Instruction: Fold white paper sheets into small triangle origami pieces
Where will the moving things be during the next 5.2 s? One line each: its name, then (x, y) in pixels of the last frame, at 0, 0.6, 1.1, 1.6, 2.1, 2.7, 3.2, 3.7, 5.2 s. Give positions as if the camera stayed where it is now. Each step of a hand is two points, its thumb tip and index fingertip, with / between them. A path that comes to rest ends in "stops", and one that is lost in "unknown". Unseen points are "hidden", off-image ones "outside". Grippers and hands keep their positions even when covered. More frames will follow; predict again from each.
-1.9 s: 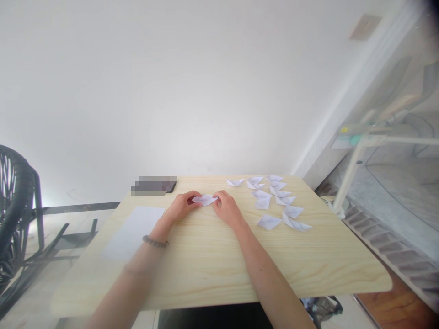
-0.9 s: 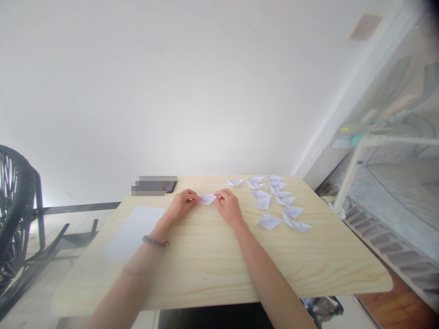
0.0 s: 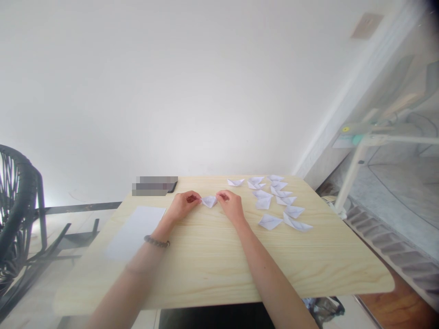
white origami paper boat: (209, 202) (209, 203) (208, 201) (217, 192) (236, 191) stops
white paper sheet: (136, 232) (136, 232) (136, 232) (136, 232) (136, 232) (136, 232) (138, 234) (162, 223) (200, 197)
left hand: (201, 200)/(201, 201) (201, 201)/(203, 202) (203, 204)/(207, 199) (205, 203)/(206, 196) (210, 206)/(213, 201) (204, 209)/(208, 202) (161, 219)/(147, 213) (177, 210)/(175, 209) (197, 198)/(202, 198)
right hand: (220, 196)/(216, 196) (217, 198)/(213, 198) (217, 200)/(213, 197) (228, 191)/(224, 190) (247, 188)/(244, 188) (232, 190)/(228, 186) (215, 200)/(209, 197) (210, 202)/(207, 199) (212, 202)/(213, 205)

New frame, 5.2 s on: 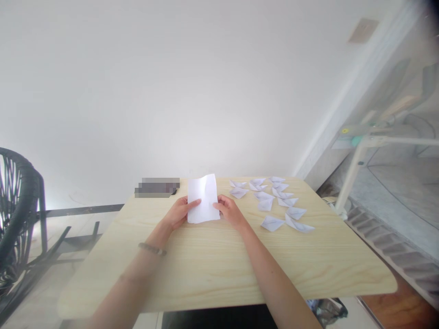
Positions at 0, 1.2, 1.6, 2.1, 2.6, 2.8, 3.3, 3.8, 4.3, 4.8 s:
white paper sheet: (203, 199) (209, 199) (210, 197) (208, 203) (207, 207) (207, 207) (208, 210) (208, 210) (208, 212) (208, 214)
left hand: (200, 200)/(204, 199) (202, 201)/(207, 195) (202, 199)/(205, 195) (201, 199)/(205, 199) (192, 191)/(204, 195) (203, 201)/(205, 195) (204, 200)/(204, 200) (203, 201)/(204, 200) (206, 204)/(207, 202) (206, 204)/(207, 204)
right hand: (214, 204)/(215, 206) (220, 199)/(218, 203) (220, 198)/(218, 202) (220, 200)/(220, 204) (224, 203)/(213, 199) (224, 203)/(213, 201) (216, 202)/(216, 202) stops

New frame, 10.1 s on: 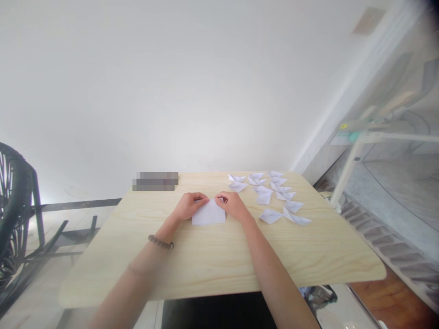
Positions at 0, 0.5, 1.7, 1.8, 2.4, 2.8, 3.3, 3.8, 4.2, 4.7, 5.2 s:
left hand: (208, 200)/(209, 203) (203, 200)/(203, 205) (206, 200)/(208, 203) (206, 200)/(208, 203) (205, 199)/(206, 203) (205, 198)/(207, 198) (199, 196)/(201, 200) (203, 198)/(204, 200) (199, 197)/(201, 200) (198, 198)/(201, 201) (194, 194)/(194, 194)
right hand: (218, 201)/(214, 203) (223, 196)/(217, 198) (216, 197)/(213, 200) (215, 198)/(212, 200) (221, 200)/(216, 200) (219, 197)/(219, 200) (223, 195)/(222, 198) (220, 196)/(218, 197) stops

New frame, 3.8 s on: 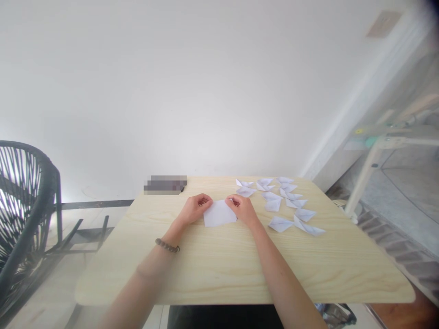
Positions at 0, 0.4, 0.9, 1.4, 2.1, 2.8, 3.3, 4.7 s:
left hand: (212, 202)/(213, 204) (207, 201)/(210, 204) (207, 202)/(209, 205) (203, 198)/(203, 198) (175, 196)/(169, 187) (199, 198)/(203, 195) (212, 201)/(213, 202) (216, 204)/(216, 208)

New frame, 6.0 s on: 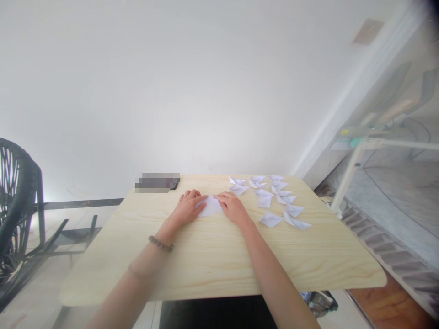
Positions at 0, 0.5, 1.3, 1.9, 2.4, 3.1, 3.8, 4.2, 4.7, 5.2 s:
white paper sheet: (211, 206) (211, 207) (211, 207) (211, 208) (208, 214) (209, 216) (209, 216) (207, 213) (209, 216) (206, 213)
left hand: (205, 204)/(210, 197) (206, 204)/(210, 195) (206, 204)/(212, 197) (212, 200)/(212, 195) (210, 200)/(210, 202) (212, 201)/(212, 206) (211, 202)/(211, 207) (208, 198)/(207, 205) (210, 202)/(210, 208) (207, 199)/(205, 206)
right hand: (222, 201)/(212, 197) (222, 205)/(211, 201) (223, 204)/(213, 204) (219, 203)/(214, 202) (215, 203)/(215, 205) (216, 204)/(216, 209) (219, 205)/(221, 213) (222, 207)/(225, 213) (219, 206)/(225, 212) (223, 204)/(220, 210)

